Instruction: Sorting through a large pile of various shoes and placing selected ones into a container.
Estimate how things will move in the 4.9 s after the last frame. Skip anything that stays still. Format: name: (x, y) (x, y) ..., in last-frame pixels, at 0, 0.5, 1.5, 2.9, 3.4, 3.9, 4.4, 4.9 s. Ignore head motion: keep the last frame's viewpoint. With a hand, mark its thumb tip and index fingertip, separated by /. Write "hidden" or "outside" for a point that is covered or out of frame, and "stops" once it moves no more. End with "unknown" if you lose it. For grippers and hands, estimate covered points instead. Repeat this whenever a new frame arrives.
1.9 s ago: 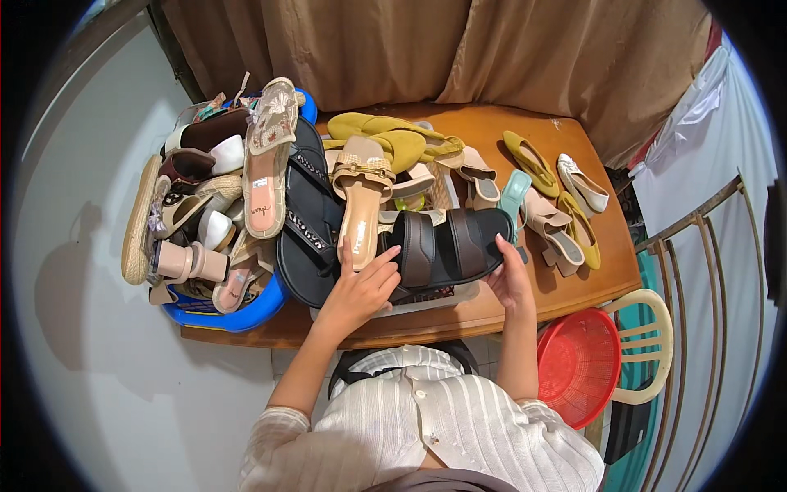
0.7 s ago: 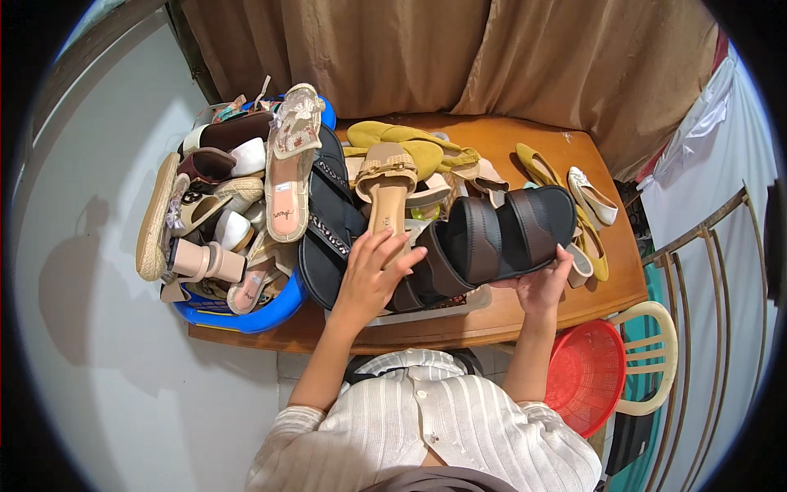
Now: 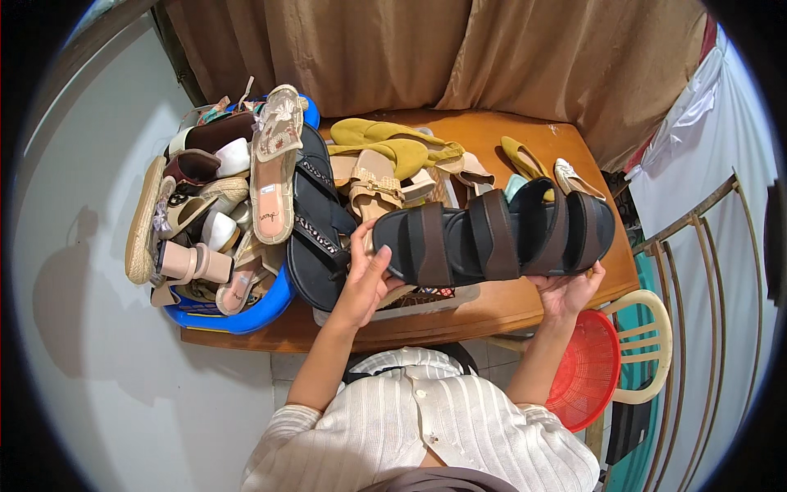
black sandal with brown straps: (551, 236) (540, 229) (519, 244) (577, 213) (588, 204) (635, 219) (599, 229) (603, 226)
black sandal with brown straps: (453, 244) (424, 248) (404, 253) (528, 268) (572, 275) (623, 265) (594, 268) (595, 265)
left hand: (381, 244)/(381, 222) (349, 240)/(342, 215) (335, 230)/(327, 214) (505, 265)/(478, 228) (577, 257)/(563, 235) (578, 230)/(576, 232) stops
right hand: (595, 258)/(570, 230) (588, 240)/(554, 215) (593, 226)/(556, 208) (541, 268)/(565, 237) (577, 268)/(593, 238) (630, 259)/(636, 242) (598, 255)/(603, 244) (597, 259)/(608, 245)

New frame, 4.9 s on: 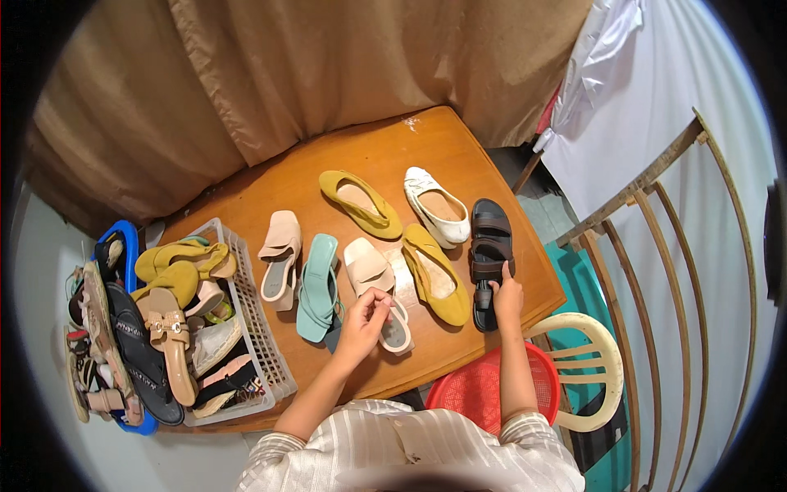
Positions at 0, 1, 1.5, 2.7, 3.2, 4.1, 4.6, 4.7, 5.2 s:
black sandal with brown straps: (491, 242) (468, 275) stops
black sandal with brown straps: (487, 295) (476, 314) stops
tan slide sandal with gold buckle: (171, 342) (171, 342) (176, 336) (183, 322) (151, 346) hidden hidden hidden hidden
floral embroidered mesh mule: (108, 342) (108, 342) (108, 342) (104, 332) (109, 343) (140, 357) (149, 363) stops
left hand: (387, 301)/(390, 305) (172, 396)/(179, 397) (164, 405)/(170, 407) (141, 364)/(115, 357) (152, 378)/(121, 370) (158, 376)/(134, 358) (160, 378)/(138, 353) (161, 380)/(138, 355) (158, 375)/(143, 353)
right hand: (491, 284)/(507, 261) (232, 341)/(228, 330) (186, 368)/(192, 322) (199, 357)/(197, 318) (152, 372)/(151, 341) (153, 365)/(142, 327) (154, 358)/(145, 333) (157, 355)/(150, 330) (161, 346)/(152, 327)

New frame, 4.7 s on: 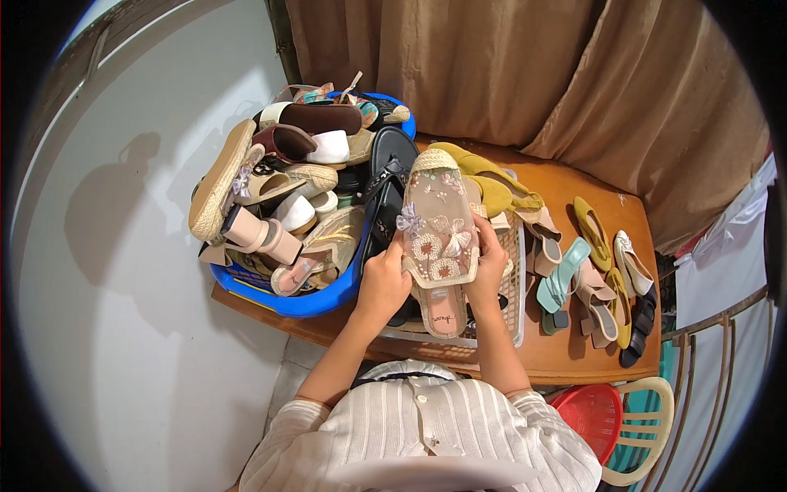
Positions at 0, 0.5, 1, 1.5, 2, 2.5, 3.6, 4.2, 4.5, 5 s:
floral embroidered mesh mule: (439, 240) (442, 237) (443, 227) (441, 231) (442, 232) (444, 233) hidden (443, 217) stops
floral embroidered mesh mule: (225, 180) (225, 180) (225, 180) (227, 174) (227, 175) (291, 142) (456, 242) (477, 250) (482, 247) (492, 267)
left hand: (404, 266)/(401, 223) (405, 258)/(410, 225) (413, 263)/(405, 222) (234, 218)/(227, 187) (218, 219)/(203, 196) (241, 208)/(217, 192) (457, 282)/(426, 209) (451, 268)/(433, 214) (460, 273)/(437, 223) (462, 279)/(462, 231)
right hand: (455, 239)/(470, 212) (468, 233)/(472, 211) (450, 227)/(471, 201) (436, 238)/(466, 203) (437, 244)/(468, 205) (451, 263)/(460, 226) (466, 278)/(481, 246) (495, 263)/(517, 234) (493, 257)/(526, 226) (504, 308)/(528, 241)

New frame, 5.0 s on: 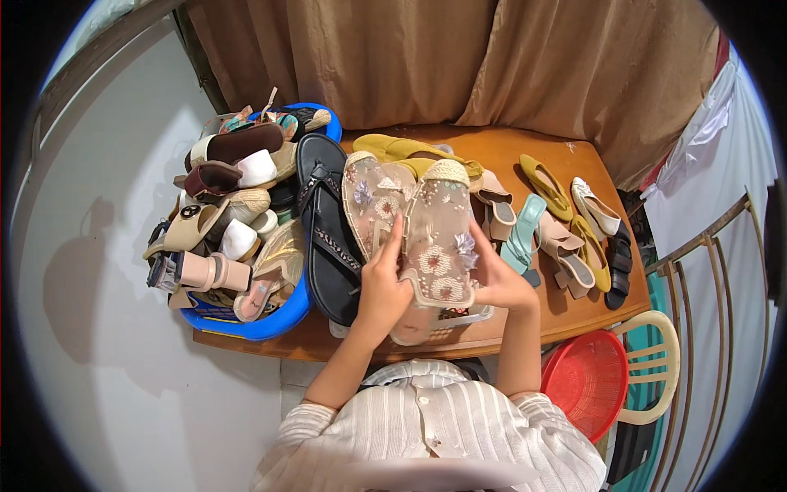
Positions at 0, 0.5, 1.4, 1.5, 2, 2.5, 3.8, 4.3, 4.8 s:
floral embroidered mesh mule: (375, 212) (375, 212) (394, 235) (402, 234) (441, 213) (482, 234) (501, 264) (511, 266) (535, 274)
floral embroidered mesh mule: (438, 246) (473, 247) (506, 251) (510, 252) (568, 229) (561, 230) (552, 259) (565, 259) (589, 250)
left hand: (411, 265)/(399, 217) (437, 251)/(439, 200) (394, 168)/(380, 166) (398, 168)/(389, 159) (345, 198)/(353, 176) (398, 234)/(407, 205) (432, 245)/(445, 242) (475, 251)/(472, 243) (502, 277)/(499, 272)
right hand: (459, 284)/(469, 211) (513, 219)/(495, 216) (549, 226)/(532, 220) (555, 229)/(538, 222) (613, 239)/(603, 220) (587, 247)/(576, 226) (593, 231)/(581, 231) (606, 245)/(589, 233) (543, 282)/(558, 262)

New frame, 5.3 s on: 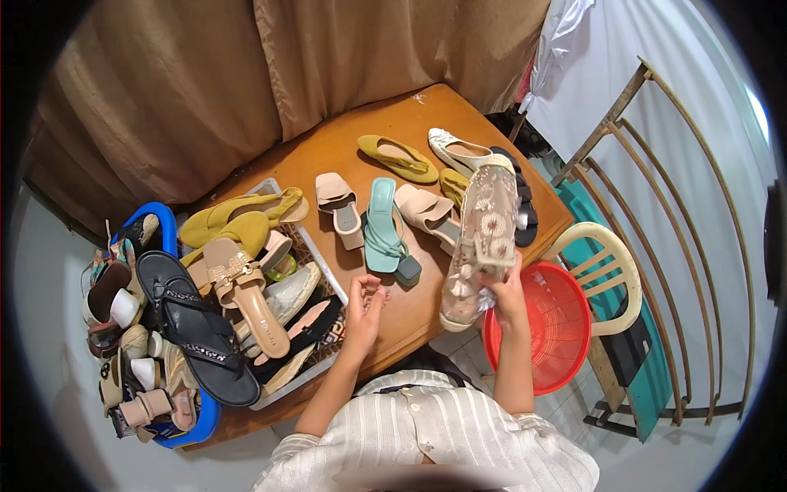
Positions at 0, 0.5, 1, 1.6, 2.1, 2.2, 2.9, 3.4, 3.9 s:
tan slide sandal with gold buckle: (245, 293) (245, 293) (245, 293) (245, 293) (242, 291) (242, 289) (192, 313) (196, 315) (197, 318)
floral embroidered mesh mule: (471, 277) (487, 212) (474, 209) (480, 204) stops
floral embroidered mesh mule: (488, 215) (463, 173) (445, 177) stops
left hand: (382, 289)/(378, 281) (413, 254)/(403, 246) (409, 257)/(400, 252) (398, 264)/(396, 266) (299, 323)/(277, 317) (288, 322)/(259, 311) (245, 353)/(216, 334) stops
right hand: (479, 275)/(502, 243) (486, 198)/(488, 185) (472, 189)/(474, 178) (447, 213)/(449, 209) (340, 305)/(339, 299) (324, 314)/(323, 309) (316, 305)/(315, 299) (299, 322)/(264, 296) (295, 324)/(262, 307)

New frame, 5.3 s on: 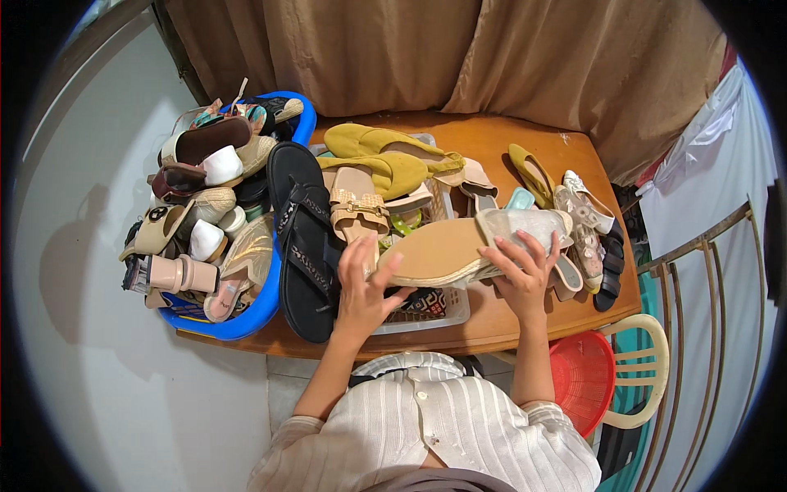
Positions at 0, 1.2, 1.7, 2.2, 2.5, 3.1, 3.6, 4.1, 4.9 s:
white mesh espadrille mule: (507, 236) (491, 214) (520, 205) (511, 212) (502, 211) (451, 222) (423, 222) (431, 213) (419, 221)
white mesh espadrille mule: (443, 253) (434, 261) (441, 263) (417, 257) (393, 239) (406, 259) hidden hidden hidden
left hand: (402, 284)/(393, 249) (428, 305)/(418, 245) (413, 308)/(406, 254) (359, 292)/(382, 289) (348, 258)/(354, 254) (404, 262)/(374, 234) (422, 241)/(393, 221) (421, 257)/(400, 224) (434, 245)/(382, 198)
right hand: (495, 267)/(485, 249) (523, 220)/(489, 198) (559, 213)/(530, 188) (551, 216)/(522, 189) (546, 212)/(513, 187) (488, 200)/(457, 197) (428, 253)/(462, 184) (427, 234)/(468, 189) (433, 232)/(453, 198)

